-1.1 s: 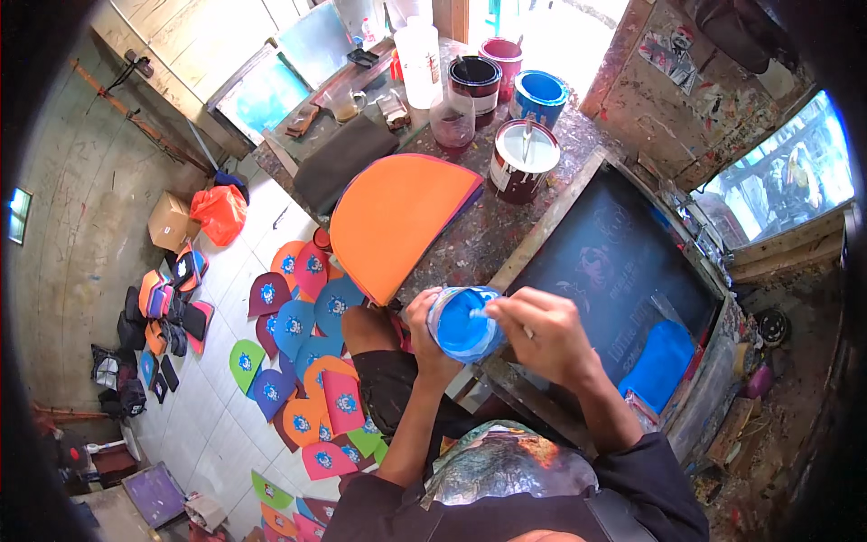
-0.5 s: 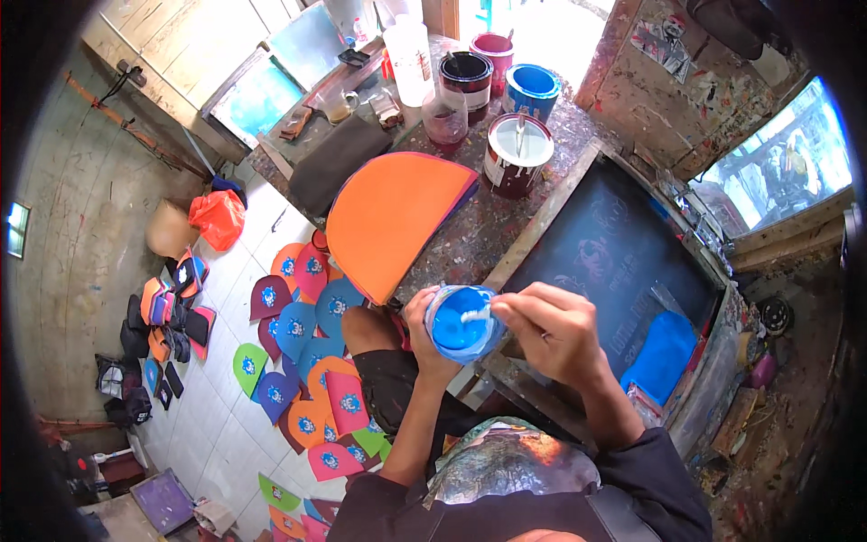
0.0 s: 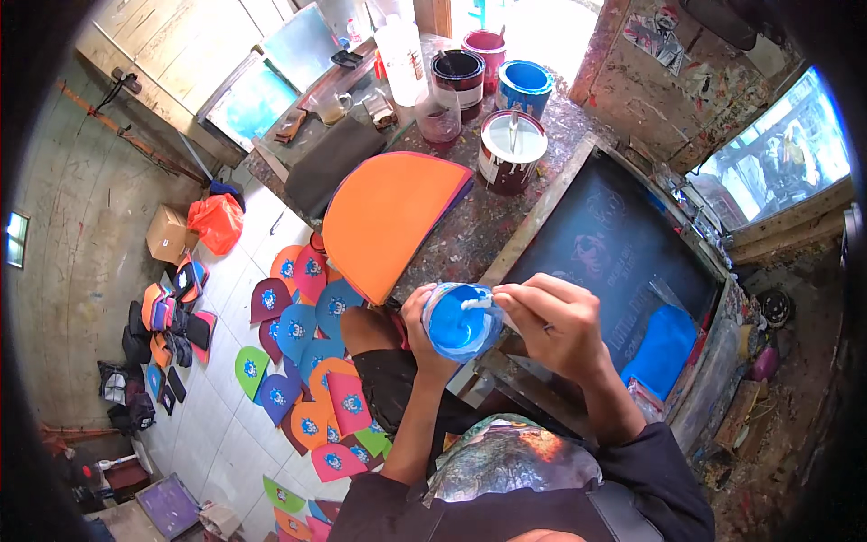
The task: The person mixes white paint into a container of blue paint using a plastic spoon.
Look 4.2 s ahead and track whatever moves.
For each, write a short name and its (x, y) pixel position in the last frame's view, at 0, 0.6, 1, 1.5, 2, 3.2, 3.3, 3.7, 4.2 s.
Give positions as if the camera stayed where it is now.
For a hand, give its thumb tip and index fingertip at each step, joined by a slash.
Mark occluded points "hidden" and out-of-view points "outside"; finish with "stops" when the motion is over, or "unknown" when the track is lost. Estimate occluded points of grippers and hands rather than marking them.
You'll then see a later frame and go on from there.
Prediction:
clear plastic container of blue paint: (461, 322) (456, 323) (460, 324) (462, 322) (462, 319) (440, 317) (442, 317) (447, 326) (452, 315)
paint-covered plastic spoon: (486, 304) (472, 323) (482, 306) (488, 305) (512, 292) (494, 295) (485, 296) (475, 319) (524, 287)
right hand: (492, 311)/(494, 303) (482, 324)/(481, 316) (486, 321)/(490, 311) (494, 312)/(495, 304) (529, 279)/(528, 274) (510, 276)/(513, 277) (494, 296)/(496, 289) (480, 326)/(475, 316) (544, 269)/(543, 266)

